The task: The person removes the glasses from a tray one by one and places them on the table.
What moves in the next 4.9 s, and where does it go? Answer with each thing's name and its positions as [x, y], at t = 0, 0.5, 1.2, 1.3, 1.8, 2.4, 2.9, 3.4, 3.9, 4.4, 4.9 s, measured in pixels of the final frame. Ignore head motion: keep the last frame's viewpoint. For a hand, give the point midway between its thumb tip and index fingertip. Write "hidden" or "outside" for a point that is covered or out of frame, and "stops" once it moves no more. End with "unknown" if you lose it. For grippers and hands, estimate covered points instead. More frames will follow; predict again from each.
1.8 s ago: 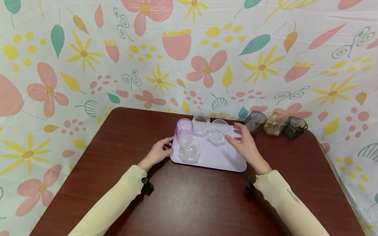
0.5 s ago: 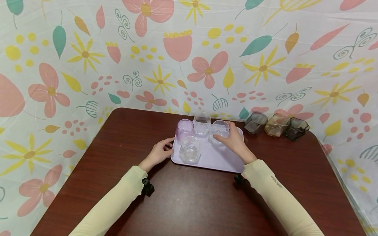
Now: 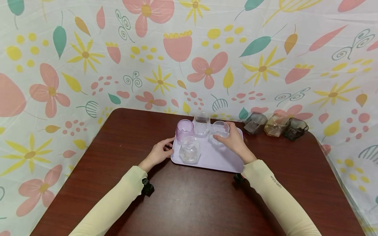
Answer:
clear hexagonal glass: [220, 134] [221, 137] [231, 141] [234, 141] [244, 141] [257, 141] [267, 142] [264, 141] [260, 140] stops
right hand: [226, 129] [228, 132] [240, 135] [242, 136] [253, 136] [266, 137] [276, 138] [273, 137] [268, 136] stops

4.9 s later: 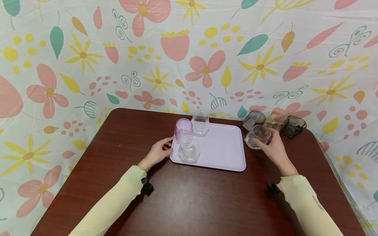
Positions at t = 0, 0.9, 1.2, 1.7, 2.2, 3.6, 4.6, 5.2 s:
iridescent hexagonal glass: [188, 149] [188, 149] [188, 149] [188, 149] [188, 149] [188, 149] [189, 149] [197, 150]
right hand: [268, 133] [275, 140] [274, 142] [265, 145] [249, 147] [201, 147] [195, 146] [203, 148]

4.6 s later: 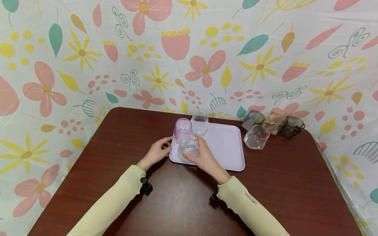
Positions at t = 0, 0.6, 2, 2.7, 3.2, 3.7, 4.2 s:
iridescent hexagonal glass: [188, 149] [196, 150] [229, 153] [247, 156] [260, 158] [270, 157] [278, 155]
right hand: [195, 145] [202, 148] [237, 149] [256, 153] [268, 156] [278, 156] [286, 153]

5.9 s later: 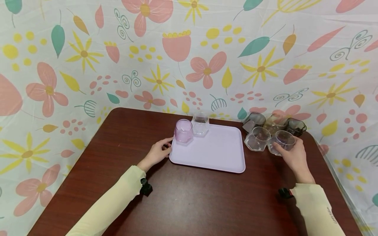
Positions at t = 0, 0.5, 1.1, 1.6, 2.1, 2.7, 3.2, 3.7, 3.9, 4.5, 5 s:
right hand: [291, 140] [291, 139] [291, 140] [296, 145] [296, 149] [289, 151] [276, 150] [258, 148] [251, 146] [234, 141] [224, 136]

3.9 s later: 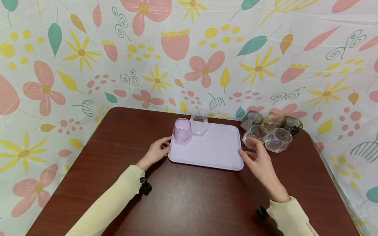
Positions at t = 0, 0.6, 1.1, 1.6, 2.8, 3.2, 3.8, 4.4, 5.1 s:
gold-rimmed clear glass: [199, 123] [199, 123] [199, 123] [199, 123] [199, 123] [199, 123] [200, 124] [207, 131] [217, 141]
right hand: [249, 145] [232, 140] [222, 135] [215, 128] [206, 118] [204, 117] [205, 118] [213, 125] [223, 135]

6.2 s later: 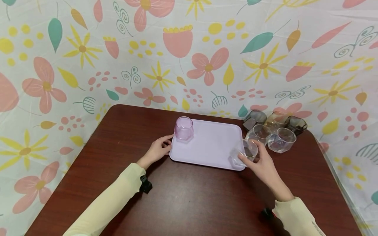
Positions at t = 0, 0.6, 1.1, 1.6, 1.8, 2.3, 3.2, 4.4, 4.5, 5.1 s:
gold-rimmed clear glass: [244, 154] [263, 158] [280, 159] [301, 160] [307, 159] [311, 150] [304, 142] stops
right hand: [251, 148] [271, 152] [289, 154] [309, 155] [314, 153] [322, 145] [315, 138] [324, 146] [323, 147] [310, 150]

